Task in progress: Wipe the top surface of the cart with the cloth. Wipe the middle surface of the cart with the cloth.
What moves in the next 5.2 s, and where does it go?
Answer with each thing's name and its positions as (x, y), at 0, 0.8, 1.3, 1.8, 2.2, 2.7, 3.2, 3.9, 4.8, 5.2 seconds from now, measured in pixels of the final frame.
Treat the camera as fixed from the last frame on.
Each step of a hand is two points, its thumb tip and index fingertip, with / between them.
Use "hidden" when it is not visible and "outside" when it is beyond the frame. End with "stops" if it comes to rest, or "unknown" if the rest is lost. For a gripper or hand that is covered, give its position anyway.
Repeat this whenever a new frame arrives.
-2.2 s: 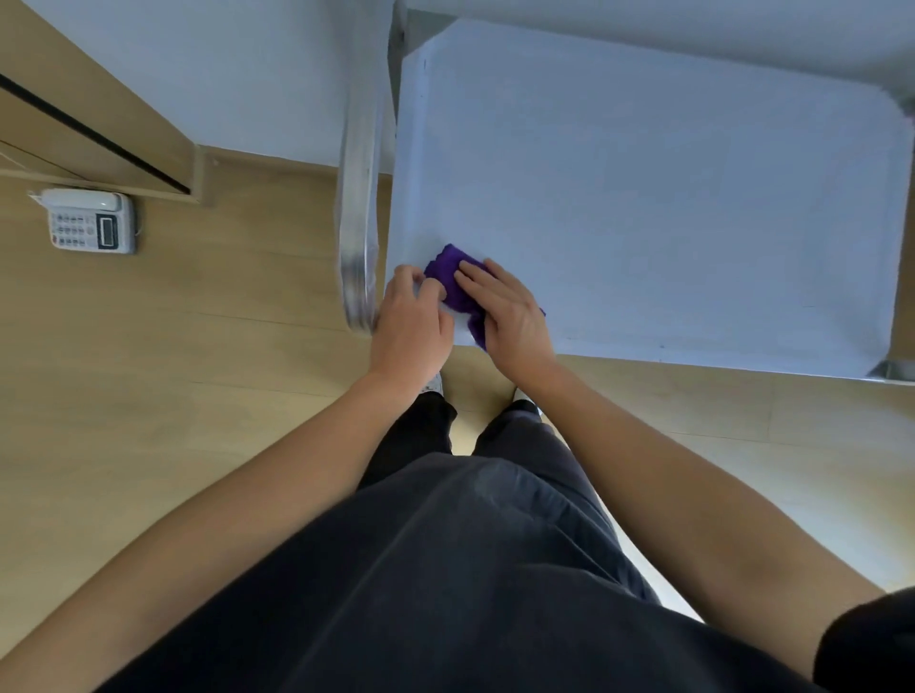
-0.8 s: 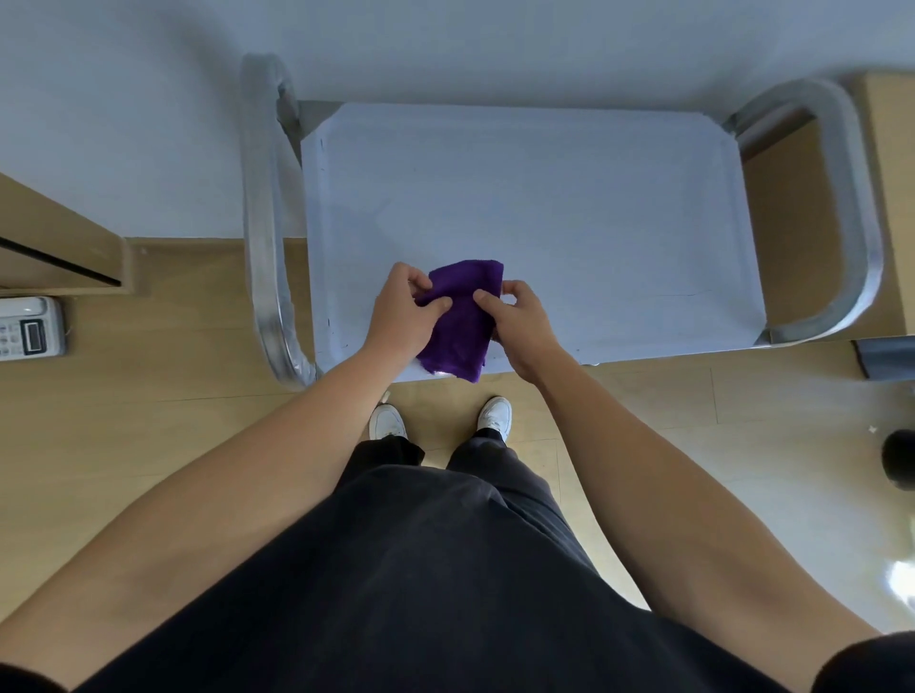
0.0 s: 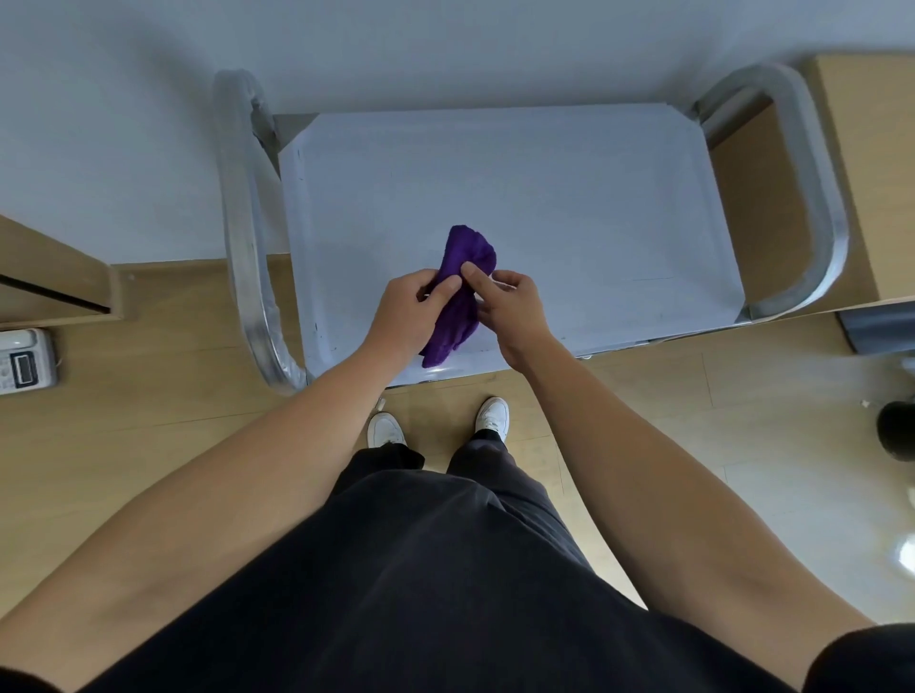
purple cloth: (457, 293) (469, 289) (508, 336) (514, 431) (442, 405) (399, 343) (381, 340) (377, 347) (378, 356) (411, 311)
left hand: (456, 276)/(457, 290) (452, 281)/(467, 280) (456, 370)/(448, 346) (458, 476)/(451, 451) (406, 442)/(400, 417) (374, 381)/(370, 368) (372, 377)/(370, 366) (367, 387)/(354, 373) (363, 410)/(347, 389) (373, 390)/(358, 377)
right hand: (462, 268)/(481, 277) (462, 287)/(476, 265) (504, 352)/(509, 316) (510, 454)/(512, 418) (439, 421)/(442, 392) (395, 357)/(399, 336) (392, 347)/(381, 329) (388, 360)/(375, 340) (393, 368)/(377, 354) (422, 328)/(412, 305)

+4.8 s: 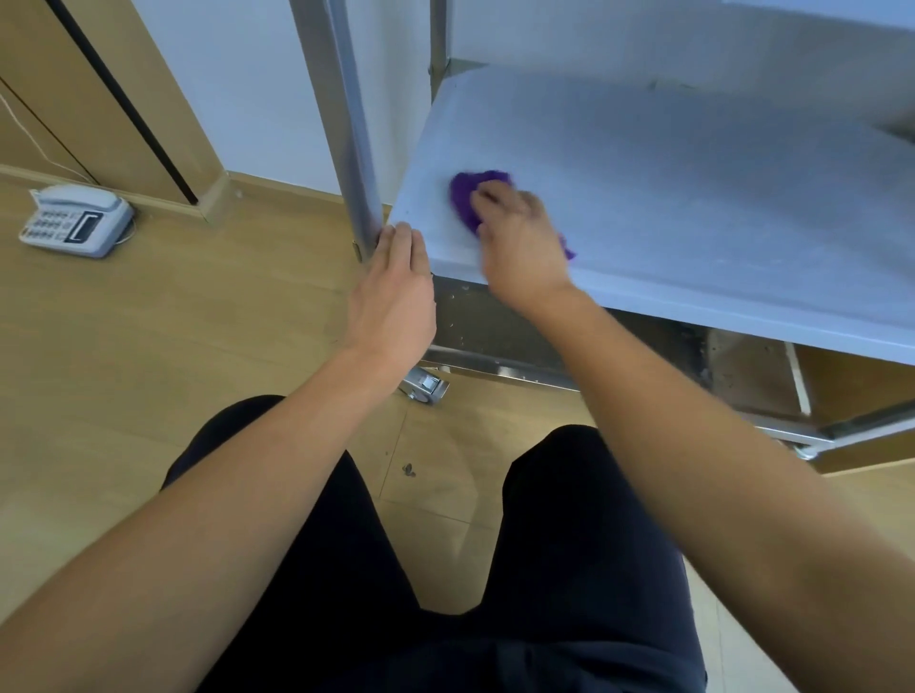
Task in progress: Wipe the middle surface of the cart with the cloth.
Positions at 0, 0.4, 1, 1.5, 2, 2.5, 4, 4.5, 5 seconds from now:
purple cloth: (479, 200) (556, 170) (491, 152) (496, 141) (461, 114) (452, 91) (520, 123) (495, 140) (506, 170)
left hand: (415, 291)/(404, 233) (448, 247)/(431, 224) (458, 223)/(447, 217) (464, 170)/(459, 170) (473, 168)/(467, 172) (482, 164)/(477, 161) (486, 161)/(481, 154) (488, 163)/(480, 168) (465, 164)/(467, 136)
right hand: (497, 232)/(478, 204) (565, 203)/(558, 169) (515, 179)/(494, 159) (517, 170)/(499, 149) (489, 132)/(471, 109) (478, 104)/(457, 83) (550, 137)/(532, 112) (527, 159)/(505, 132) (535, 188)/(507, 163)

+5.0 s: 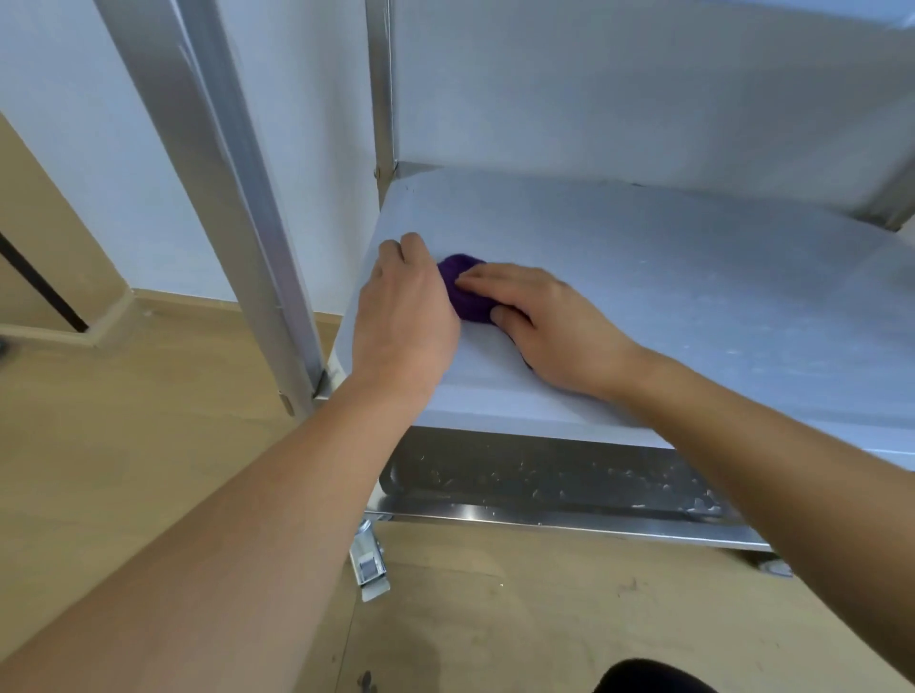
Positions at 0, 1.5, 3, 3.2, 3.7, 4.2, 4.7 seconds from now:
purple cloth: (467, 287) (802, 306) (558, 291) (697, 287) (722, 287) (695, 254) (731, 239)
left hand: (414, 282)/(414, 249) (640, 330)/(634, 313) (503, 305)/(509, 293) (504, 308)/(510, 296) (648, 302)/(637, 290) (632, 297)/(618, 286) (635, 300)/(622, 289)
right hand: (508, 307)/(468, 279) (831, 349)/(807, 310) (586, 336)/(559, 291) (729, 323)/(709, 278) (755, 323)/(737, 283) (732, 278)/(709, 247) (758, 263)/(737, 234)

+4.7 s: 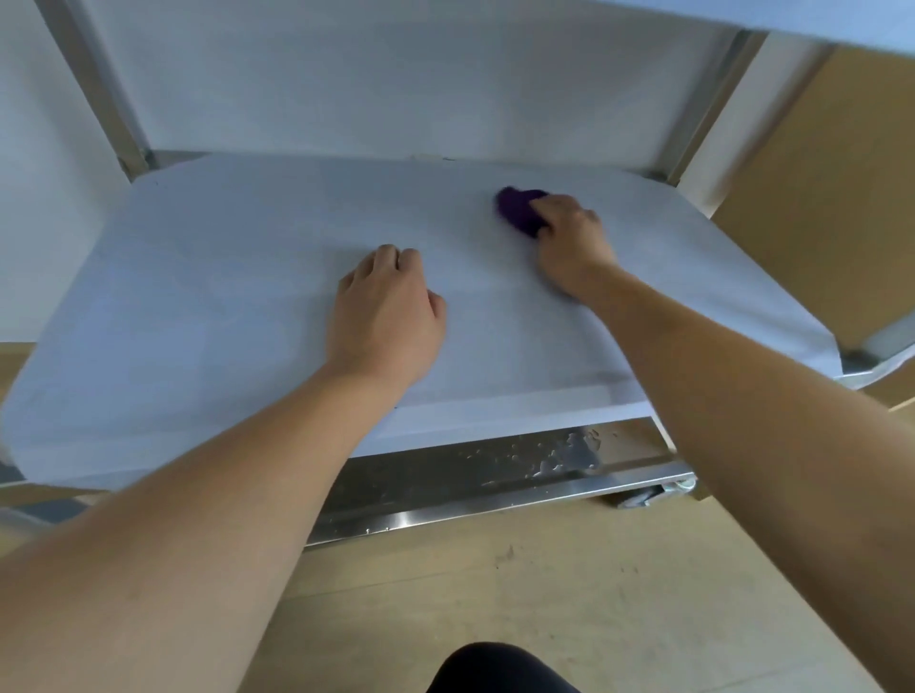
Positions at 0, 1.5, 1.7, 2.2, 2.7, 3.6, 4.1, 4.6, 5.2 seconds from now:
purple cloth: (523, 210) (321, 201) (335, 181) (372, 172) (424, 190) (484, 247) (506, 281) (720, 303) (760, 305)
left hand: (417, 289)/(409, 277) (395, 290)/(379, 259) (393, 282)/(386, 264) (400, 281)/(396, 264) (405, 277)/(398, 268) (405, 276)/(399, 268) (485, 309)/(474, 291) (555, 337)/(557, 319) (560, 339)/(565, 321)
right hand: (548, 232)/(530, 204) (364, 214)/(329, 192) (372, 197)/(343, 172) (399, 188)/(377, 165) (452, 206)/(433, 179) (516, 275)/(500, 253) (544, 321)/(510, 290) (738, 351)/(716, 309) (789, 357)/(764, 303)

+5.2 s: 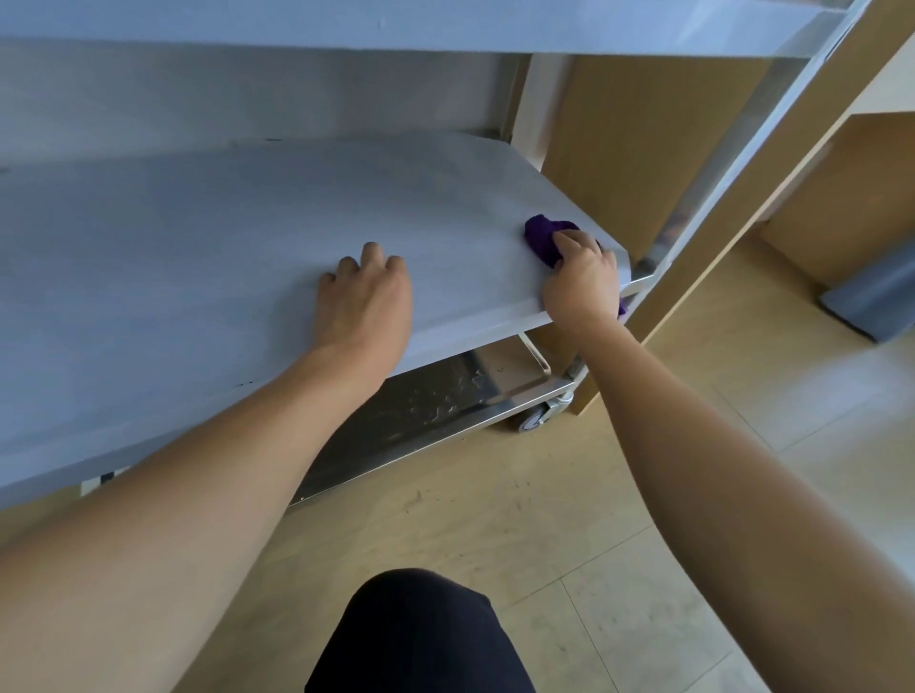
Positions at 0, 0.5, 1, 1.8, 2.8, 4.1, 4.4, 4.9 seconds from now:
purple cloth: (549, 239) (562, 233) (485, 239) (512, 216) (503, 196) (398, 165) (471, 145) (470, 138)
left hand: (378, 295)/(383, 278) (477, 290)/(479, 277) (454, 285)/(459, 267) (364, 265)/(365, 258) (375, 264)/(368, 261) (390, 267)/(378, 262) stops
right hand: (574, 278)/(554, 237) (578, 272)/(559, 244) (512, 270)/(491, 231) (535, 244)/(516, 214) (526, 217)/(515, 189) (426, 178)/(408, 154) (470, 159)/(472, 148) (485, 159)/(477, 148)

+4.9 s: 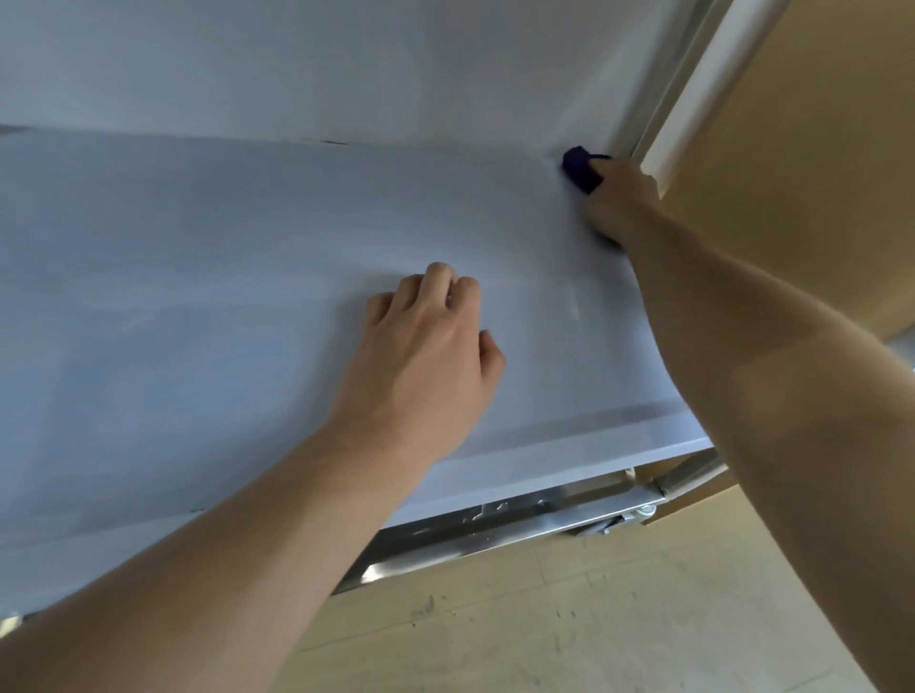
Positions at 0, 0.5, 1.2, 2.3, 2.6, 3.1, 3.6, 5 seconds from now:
purple cloth: (585, 169) (448, 198) (616, 225) (564, 233) (414, 217) (413, 218) (249, 158) (557, 288)
left hand: (472, 336)/(455, 318) (482, 334)/(459, 319) (493, 328)/(476, 307) (493, 322)/(480, 307) (452, 310)/(440, 288) (280, 306)/(301, 282) (273, 310)/(300, 290) (272, 297)/(297, 273)
right hand: (601, 197)/(589, 182) (495, 217)/(466, 187) (651, 251)/(623, 216) (596, 255)/(577, 222) (462, 241)/(434, 223) (456, 234)/(424, 204) (285, 187)/(266, 170) (589, 334)/(569, 284)

